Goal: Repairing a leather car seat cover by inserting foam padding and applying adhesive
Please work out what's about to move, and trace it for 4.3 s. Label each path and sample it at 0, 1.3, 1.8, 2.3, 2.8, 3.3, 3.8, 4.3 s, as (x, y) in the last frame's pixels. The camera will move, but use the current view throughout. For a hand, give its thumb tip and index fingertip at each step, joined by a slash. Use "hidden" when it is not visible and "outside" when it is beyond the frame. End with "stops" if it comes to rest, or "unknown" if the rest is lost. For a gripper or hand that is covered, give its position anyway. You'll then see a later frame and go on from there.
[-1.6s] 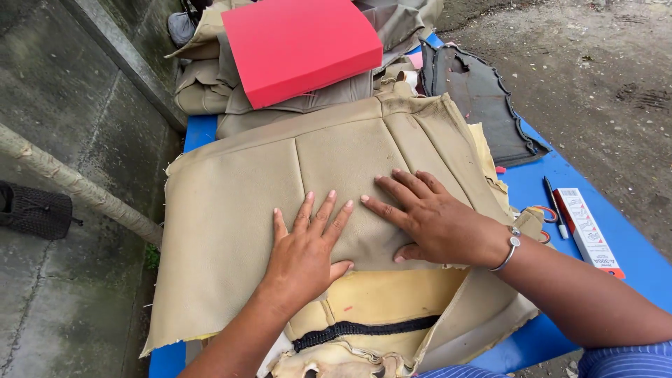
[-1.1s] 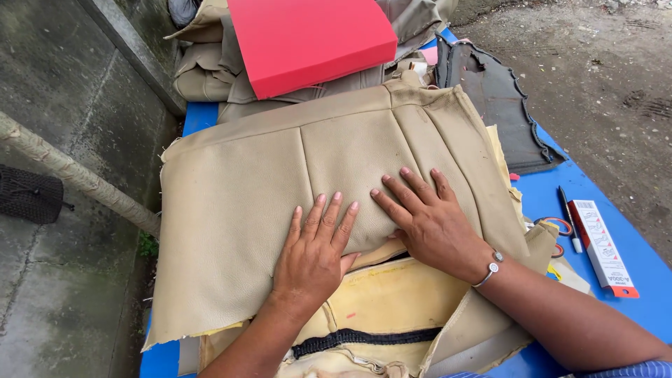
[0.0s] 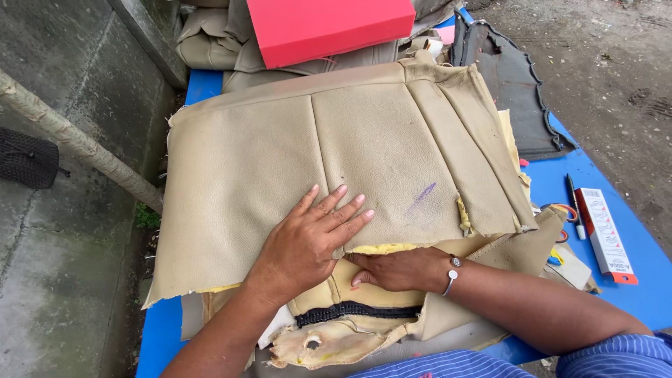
beige leather seat cover: (346, 163) (346, 167) (345, 176) (347, 171) (341, 139) (346, 158) (358, 169) (357, 159)
left hand: (327, 250)/(370, 216) (371, 257)/(381, 221) (355, 238)/(385, 214) (352, 243)/(368, 230) (341, 210)/(340, 215) (347, 240)/(342, 243) (409, 251)/(406, 208) (501, 205)/(494, 189)
right hand: (354, 282)/(347, 254) (437, 351)/(415, 315) outside/(483, 371) (466, 348)/(455, 353) (438, 291)/(424, 276) (407, 253)/(400, 243) (509, 240)/(494, 233) (517, 244)/(496, 238)

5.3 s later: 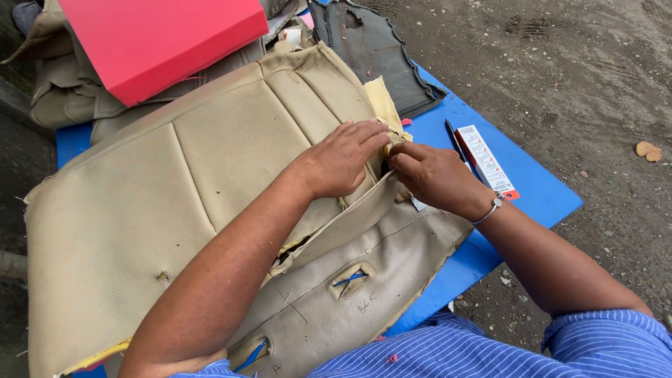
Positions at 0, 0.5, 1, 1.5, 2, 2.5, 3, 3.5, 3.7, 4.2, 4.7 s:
beige leather seat cover: (231, 178) (226, 176) (226, 180) (223, 187) (222, 189) (220, 180) (202, 192) (206, 190) (211, 191) (204, 183) (210, 181)
left hand: (359, 169)/(386, 141) (364, 204)/(340, 182) (336, 182)/(328, 179) (283, 270)/(259, 246) (256, 248)/(248, 248) (240, 222)/(230, 219) (190, 271)/(177, 254) (203, 303)/(195, 299) (186, 284)/(177, 283) (193, 310)/(174, 291) outside
right hand: (395, 172)/(397, 168) (364, 162)/(378, 150) (353, 170)/(358, 151) (334, 176)/(341, 165) (329, 170)/(336, 162) (323, 158)/(323, 146) (241, 221)/(246, 211) (243, 227)/(246, 217) (237, 217)/(244, 208) (208, 253)/(207, 239) (210, 252)/(212, 237)

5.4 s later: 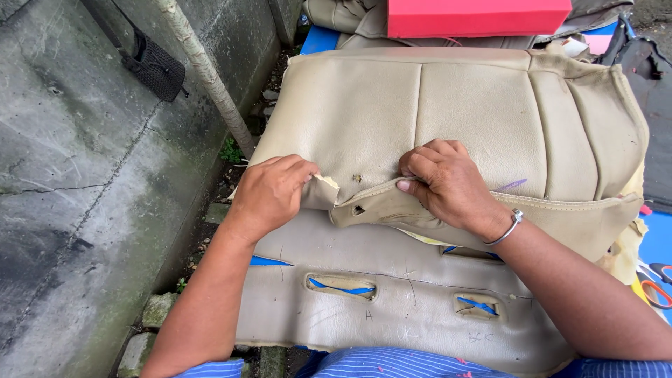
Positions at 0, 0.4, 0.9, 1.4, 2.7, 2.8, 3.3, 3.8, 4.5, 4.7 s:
beige leather seat cover: (436, 136) (442, 140) (445, 142) (446, 140) (452, 140) (455, 141) (455, 143) (448, 135) (436, 135) (436, 136)
Castol glue tube with red nozzle: (616, 297) (616, 297) (616, 297) (616, 297) (616, 297) (616, 297) (616, 297) (638, 270) outside outside
left hand: (307, 173)/(312, 178) (407, 192)/(395, 170) (401, 181)/(386, 181) (480, 187)/(478, 165) (478, 186)/(469, 172) (478, 188)/(471, 172) (477, 187)/(467, 172) stops
right hand: (398, 183)/(409, 178) (399, 178)/(415, 172) (480, 197)/(497, 193) (473, 184)/(492, 181) outside (667, 293)/(671, 295) (645, 250)/(630, 243) (605, 292)/(614, 273) outside outside

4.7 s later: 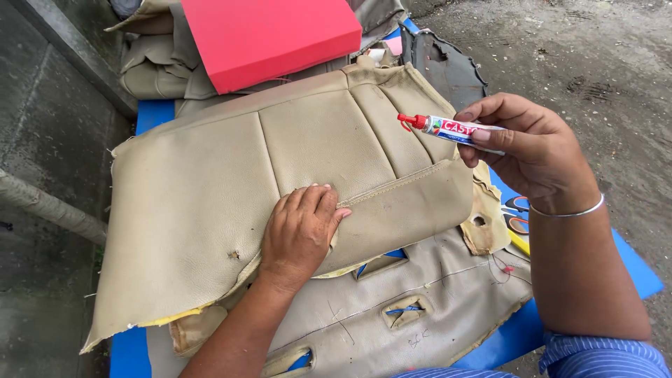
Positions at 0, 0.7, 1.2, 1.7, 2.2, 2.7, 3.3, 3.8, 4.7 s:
Castol glue tube with red nozzle: (457, 131) (400, 149) (386, 196) (407, 197) (448, 260) (405, 273) (530, 239) (509, 228) (509, 228)
left hand: (350, 211)/(333, 197) (353, 229)/(340, 202) (356, 259)/(352, 232) (355, 238)/(349, 242) (354, 266)/(349, 260) (355, 272)/(351, 267) (366, 256)/(355, 253) (364, 245)/(365, 240) (339, 180)/(323, 180)
right hand: (478, 138)/(464, 121) (401, 153)/(407, 138) (377, 194)/(376, 191) (393, 189)/(390, 196) (440, 262)/(429, 250) (395, 273)/(386, 266) (528, 222)/(515, 221) (470, 211)/(465, 202) (438, 154)/(444, 144)

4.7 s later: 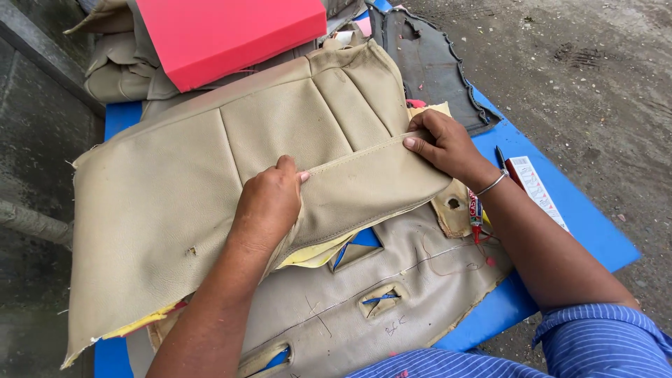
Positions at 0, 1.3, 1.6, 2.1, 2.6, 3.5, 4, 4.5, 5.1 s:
beige leather seat cover: (262, 168) (261, 186) (262, 187) (260, 186) (256, 180) (251, 182) (259, 178) (247, 175) (249, 175)
left hand: (305, 175)/(289, 177) (247, 307)/(241, 299) (250, 299)/(245, 321) (210, 283)/(196, 264) (187, 229)/(176, 226) (278, 255)/(240, 204) (295, 215)/(276, 189) (282, 191)/(280, 177) (273, 189)/(271, 186)
right hand: (406, 141)/(412, 130) (304, 218)/(280, 176) (303, 218)/(280, 176) (300, 215)/(280, 176) (294, 215)/(267, 193) (283, 214)/(261, 184) (341, 163)/(336, 151) (300, 199)/(277, 188) (303, 204)/(281, 192)

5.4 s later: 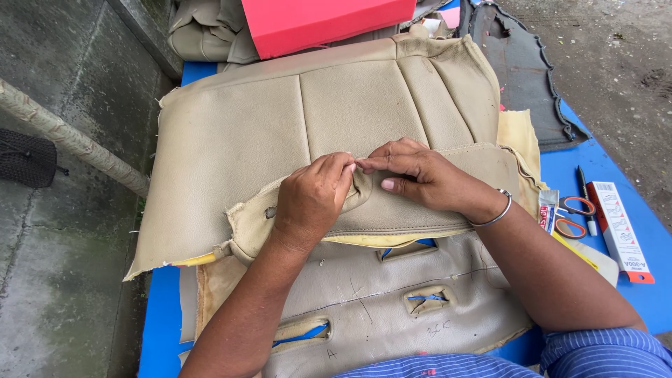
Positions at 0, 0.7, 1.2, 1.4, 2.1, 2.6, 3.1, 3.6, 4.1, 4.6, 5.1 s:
beige leather seat cover: (331, 147) (332, 145) (333, 147) (334, 147) (334, 148) (337, 160) (338, 160) (343, 162) stops
left hand: (350, 167)/(350, 164) (360, 172)/(352, 165) (361, 171)/(351, 165) (365, 170)/(353, 166) (347, 190)/(346, 173) (320, 249)/(310, 187) (198, 189)/(173, 173) (212, 202)/(178, 173) (248, 180)/(257, 161) (271, 209)/(259, 218) (262, 216)/(249, 210)
right hand: (379, 185)/(360, 168) (383, 174)/(374, 155) (426, 149)/(435, 144) (432, 148)/(439, 140) (362, 220)/(351, 164) (352, 216)/(342, 165) (311, 230)/(296, 186) (303, 233)/(297, 190) (298, 202)/(307, 189) (299, 196)/(294, 175) (303, 244)/(257, 220)

